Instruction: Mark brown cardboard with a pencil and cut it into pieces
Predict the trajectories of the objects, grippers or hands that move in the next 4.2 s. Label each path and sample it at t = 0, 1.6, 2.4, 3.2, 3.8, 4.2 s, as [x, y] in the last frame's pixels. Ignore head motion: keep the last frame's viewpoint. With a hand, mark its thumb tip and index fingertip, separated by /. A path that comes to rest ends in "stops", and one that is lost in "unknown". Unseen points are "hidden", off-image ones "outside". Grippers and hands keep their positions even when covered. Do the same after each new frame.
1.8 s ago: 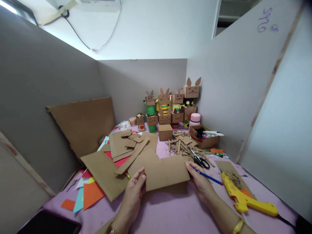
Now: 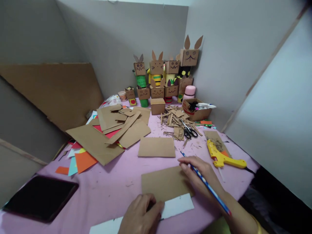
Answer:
long cardboard strip with one white side: [144, 218] [152, 217] [153, 208] [152, 210] stops
blue patterned pencil: [205, 183] [213, 209] [213, 206] [213, 208] [212, 208] [212, 212]
right hand: [182, 165]/[177, 163] [200, 212]/[197, 199] [203, 206]/[199, 198] [202, 209]/[198, 200] [201, 210]/[199, 198] [203, 211]/[199, 204]

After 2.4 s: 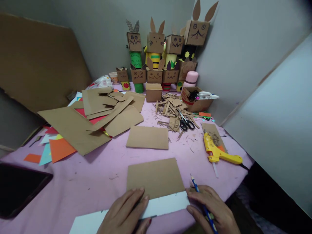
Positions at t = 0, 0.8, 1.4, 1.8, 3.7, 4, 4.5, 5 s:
long cardboard strip with one white side: [134, 213] [133, 214] [132, 213] [132, 214] [129, 221] [130, 222] [131, 224] [130, 225]
blue patterned pencil: [204, 205] [203, 206] [202, 206] [201, 209] [199, 214] [201, 215] [202, 213] [201, 211]
left hand: [150, 219]/[148, 197] [149, 217]/[148, 199] [149, 217]/[148, 199] [149, 218]/[148, 199] [149, 229]/[149, 211] [146, 225]/[149, 220] [122, 227]/[124, 224] [91, 231]/[96, 229]
right hand: [193, 205]/[189, 196] [191, 206]/[188, 197] [190, 206]/[189, 195] [191, 206]/[188, 200] [188, 217]/[188, 204] [193, 215]/[188, 211] [192, 215]/[188, 210] unknown

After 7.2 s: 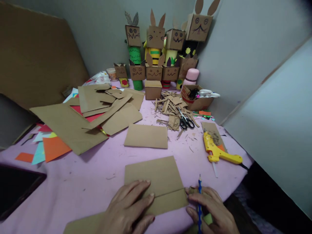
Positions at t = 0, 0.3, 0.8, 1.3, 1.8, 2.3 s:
blue patterned pencil: [200, 207] [199, 208] [205, 210] [199, 205] [196, 177] [196, 177]
right hand: [190, 208]/[188, 199] [193, 207]/[190, 203] [195, 211]/[192, 207] [190, 204]/[189, 197] [195, 165]/[187, 162] [181, 122]/[183, 120]

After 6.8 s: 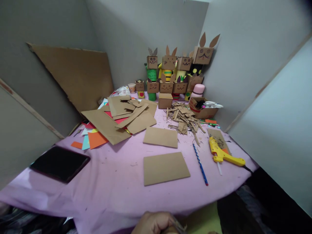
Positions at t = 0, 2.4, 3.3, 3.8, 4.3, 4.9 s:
long cardboard strip with one white side: hidden [147, 183] [146, 191] [142, 187] [146, 183] [145, 183]

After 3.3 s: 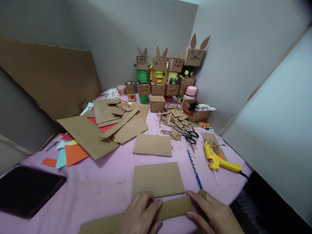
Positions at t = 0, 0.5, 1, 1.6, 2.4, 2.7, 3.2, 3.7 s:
long cardboard strip with one white side: [136, 216] [131, 212] [137, 207] stops
right hand: [191, 213]/[186, 195] [189, 208]/[187, 191] [191, 204]/[184, 188] [190, 210]/[185, 196] [190, 210]/[187, 195] [190, 210]/[187, 194] [191, 210]/[186, 195] [187, 209]/[183, 197]

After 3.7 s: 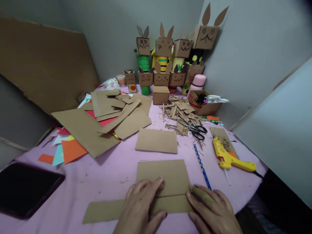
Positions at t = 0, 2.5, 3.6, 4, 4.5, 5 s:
long cardboard strip with one white side: [139, 208] [141, 209] [140, 210] [142, 209] [142, 209] [132, 219]
blue patterned pencil: [202, 167] hidden hidden [205, 194] [196, 187] [195, 186]
left hand: [156, 207]/[163, 180] [156, 212]/[164, 185] [157, 211]/[161, 185] [151, 219]/[150, 203] [151, 215]/[157, 204] [149, 221]/[150, 209]

